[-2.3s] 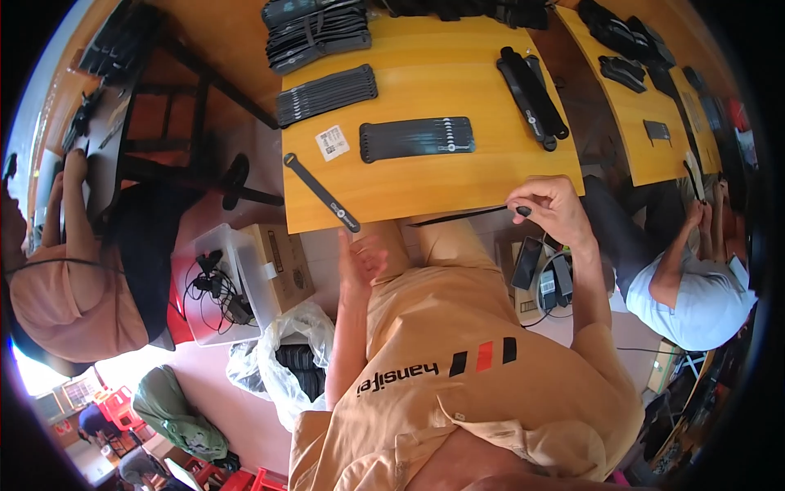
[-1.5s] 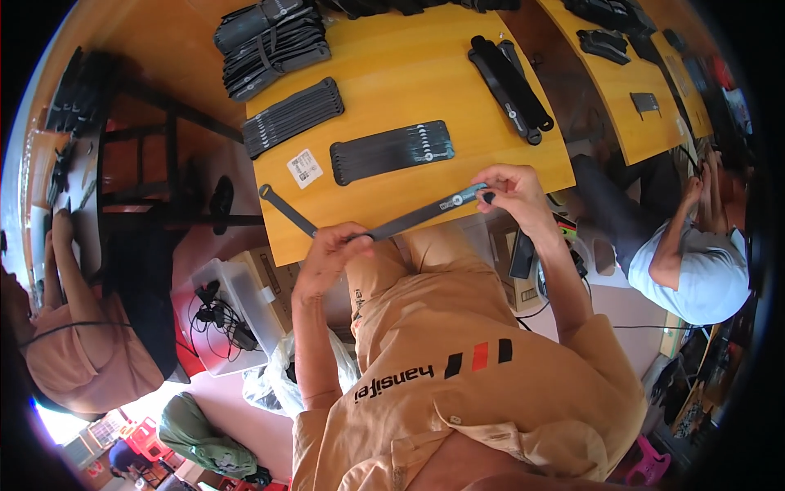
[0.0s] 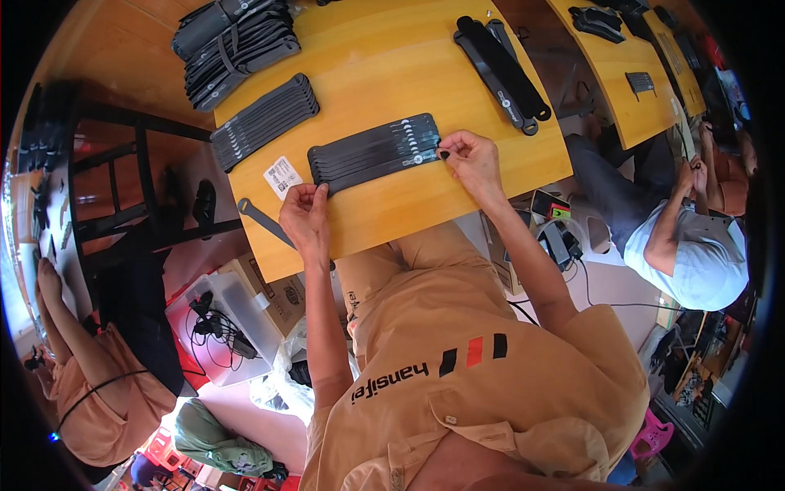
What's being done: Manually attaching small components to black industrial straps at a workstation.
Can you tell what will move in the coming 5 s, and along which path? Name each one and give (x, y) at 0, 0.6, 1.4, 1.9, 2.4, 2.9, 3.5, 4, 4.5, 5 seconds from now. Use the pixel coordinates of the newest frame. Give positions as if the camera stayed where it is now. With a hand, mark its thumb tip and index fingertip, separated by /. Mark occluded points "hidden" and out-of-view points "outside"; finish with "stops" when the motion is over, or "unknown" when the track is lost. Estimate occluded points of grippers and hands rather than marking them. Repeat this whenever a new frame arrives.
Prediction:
grey strap with white logo: (269, 223) (269, 223) (269, 223) (269, 223) (280, 218) (317, 286) (382, 188) (384, 176) stops
left hand: (323, 185)/(319, 192) (322, 184)/(318, 193) (320, 181)/(311, 189) (263, 237)/(260, 237) (236, 214)/(230, 212) (281, 283)/(273, 276) (322, 201)/(317, 197) (326, 191)/(321, 190) unknown
right hand: (440, 151)/(440, 147) (440, 150)/(441, 147) (442, 147)/(443, 145) (443, 164)/(442, 161) (391, 234)/(390, 231) (365, 282)/(353, 270) (445, 173)/(440, 171) (442, 157)/(442, 156) stops

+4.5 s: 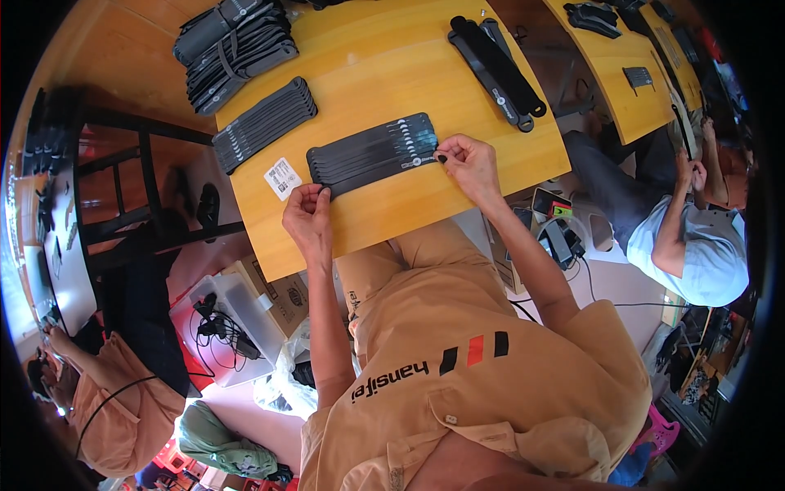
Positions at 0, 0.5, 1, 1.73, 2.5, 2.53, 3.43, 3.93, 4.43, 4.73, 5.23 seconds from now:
sheet of overlapping grey straps: (372, 152) (372, 152) (372, 152) (372, 152) (380, 150) (379, 152) (312, 209) (307, 228) (323, 233) (352, 204) (312, 286)
right hand: (439, 155)/(440, 152) (437, 154)/(440, 152) (437, 154)/(440, 151) (440, 151)/(443, 149) (446, 121)/(445, 117) (446, 121)/(445, 117) (468, 99)/(449, 103) (365, 129)/(368, 154) (379, 135)/(373, 164) (430, 117)/(423, 139) (395, 339)/(385, 298)

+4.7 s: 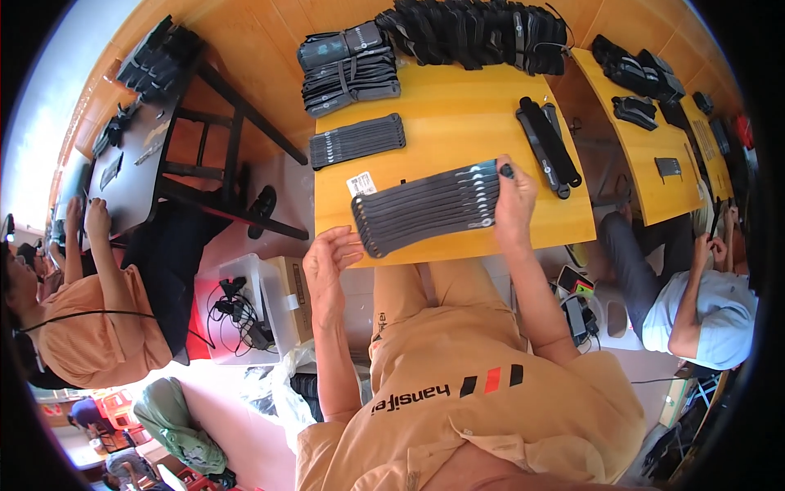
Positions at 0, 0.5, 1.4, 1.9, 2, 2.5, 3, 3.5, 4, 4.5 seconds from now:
sheet of overlapping grey straps: (427, 207) (380, 257) (356, 142) (356, 143) (359, 141) (349, 141) (358, 139) stops
thin stack of black and grey straps: (548, 142) (548, 142) (548, 142) (548, 142) (548, 142) (548, 142) (548, 142) (543, 133) (539, 124) (399, 197)
thin stack of black and grey straps: hidden hidden hidden hidden hidden hidden hidden (553, 132) (558, 128) (419, 203)
left hand: (320, 235)/(348, 232) (336, 238)/(365, 219) (315, 157)/(309, 156) (319, 162)/(304, 162) (316, 159)/(297, 159) (360, 152)/(350, 125) (340, 150)/(324, 123) (353, 236)/(350, 224) (445, 208)/(446, 196) (421, 211)/(417, 198)
right hand: (495, 161)/(486, 178) (431, 326)/(433, 287) (396, 127)/(398, 117) (395, 128)/(398, 118) (397, 125)/(401, 113) (374, 152)/(369, 122) (476, 134)/(482, 110) (550, 156)/(564, 143) (547, 158)/(564, 138) (448, 233)/(441, 208)

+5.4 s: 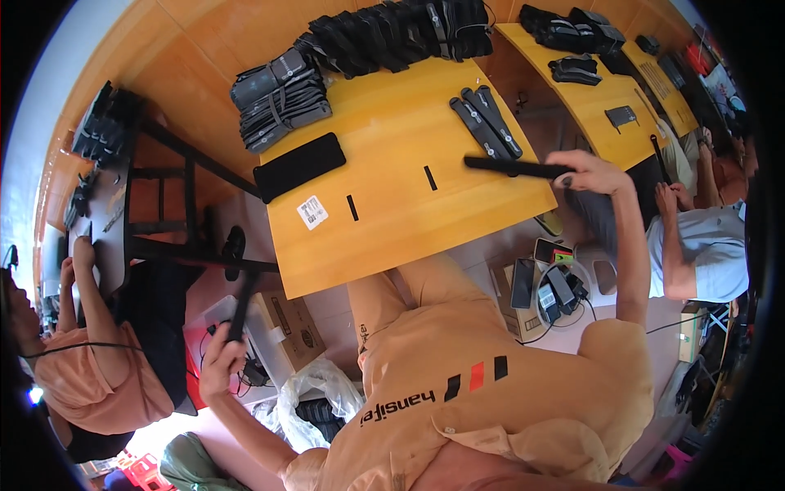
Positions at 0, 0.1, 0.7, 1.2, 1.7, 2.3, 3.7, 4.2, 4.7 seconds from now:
thin stack of black and grey straps: (240, 309) (215, 304) (334, 247) (347, 245) (322, 245) (312, 247) (324, 244) (339, 252) (345, 245)
thin stack of black and grey straps: (518, 167) (527, 126) (485, 115) (487, 118) (485, 127) stops
left hand: (245, 343)/(251, 331) (223, 337)/(232, 325) (322, 269)/(343, 252) (343, 273)/(344, 254) (344, 257)/(333, 248) (349, 262)/(351, 250) (371, 272)/(363, 253) (379, 289)/(378, 267) (372, 271)/(378, 261)
right hand: (554, 190)/(546, 184) (558, 162)/(551, 160) (502, 138)/(511, 116) (495, 143)/(500, 117) (381, 277)/(370, 251) (388, 265)/(381, 257) (391, 269)/(388, 267) (390, 263)/(388, 260) (393, 275)/(382, 269)

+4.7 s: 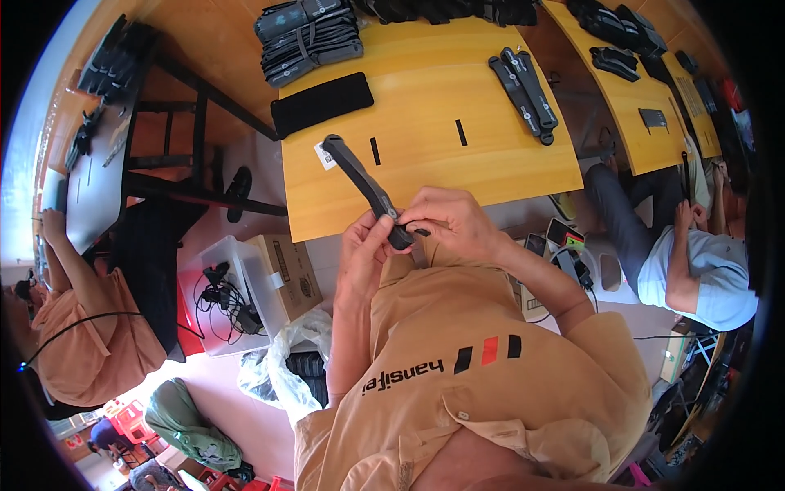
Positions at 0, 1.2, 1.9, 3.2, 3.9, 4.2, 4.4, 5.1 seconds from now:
thin stack of black and grey straps: (367, 188) (319, 225) (328, 185) stops
grey strap with white logo: hidden hidden (479, 117) (432, 161) (415, 123) stops
left hand: (392, 220)/(399, 210) (331, 261)/(344, 251) (338, 218)/(323, 220) (386, 184)/(387, 188) (370, 131)/(367, 137) stops
right hand: (415, 227)/(404, 219) outside (514, 110)/(505, 105) (483, 155)/(478, 149) (462, 119)/(457, 118) stops

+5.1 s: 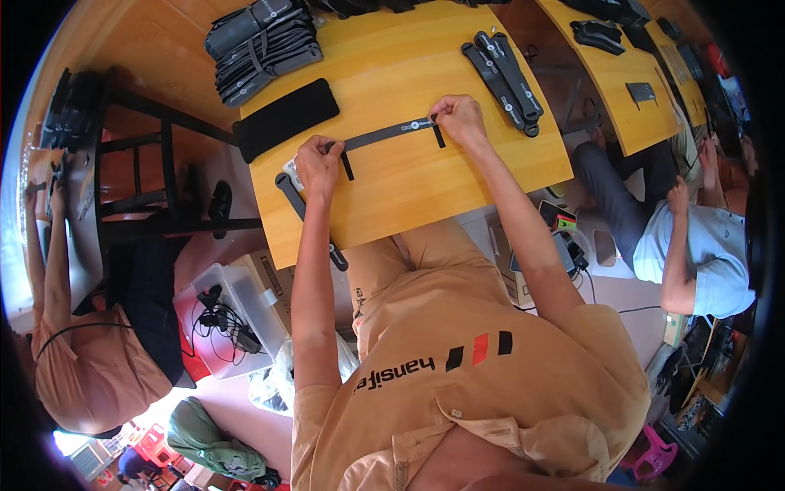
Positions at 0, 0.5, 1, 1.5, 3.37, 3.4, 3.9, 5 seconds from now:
thin stack of black and grey straps: (300, 209) (300, 209) (300, 209) (300, 209) (305, 245) (305, 244) (314, 243) (324, 239)
grey strap with white logo: (385, 133) (386, 132) (384, 136) (385, 134) (375, 148) stops
left hand: (339, 143)/(332, 146) (339, 144)/(329, 144) (327, 148)/(315, 139) (377, 171)/(352, 137) (352, 257)/(350, 246) (353, 257)/(351, 246) (362, 260)/(359, 248) (368, 267)/(368, 250)
right hand: (436, 116)/(432, 114) (436, 114)/(434, 112) (446, 113)/(442, 106) (408, 158)/(416, 123) (384, 265)/(374, 263) (385, 265)/(375, 264) (388, 262)/(383, 260) (392, 257)/(383, 252)

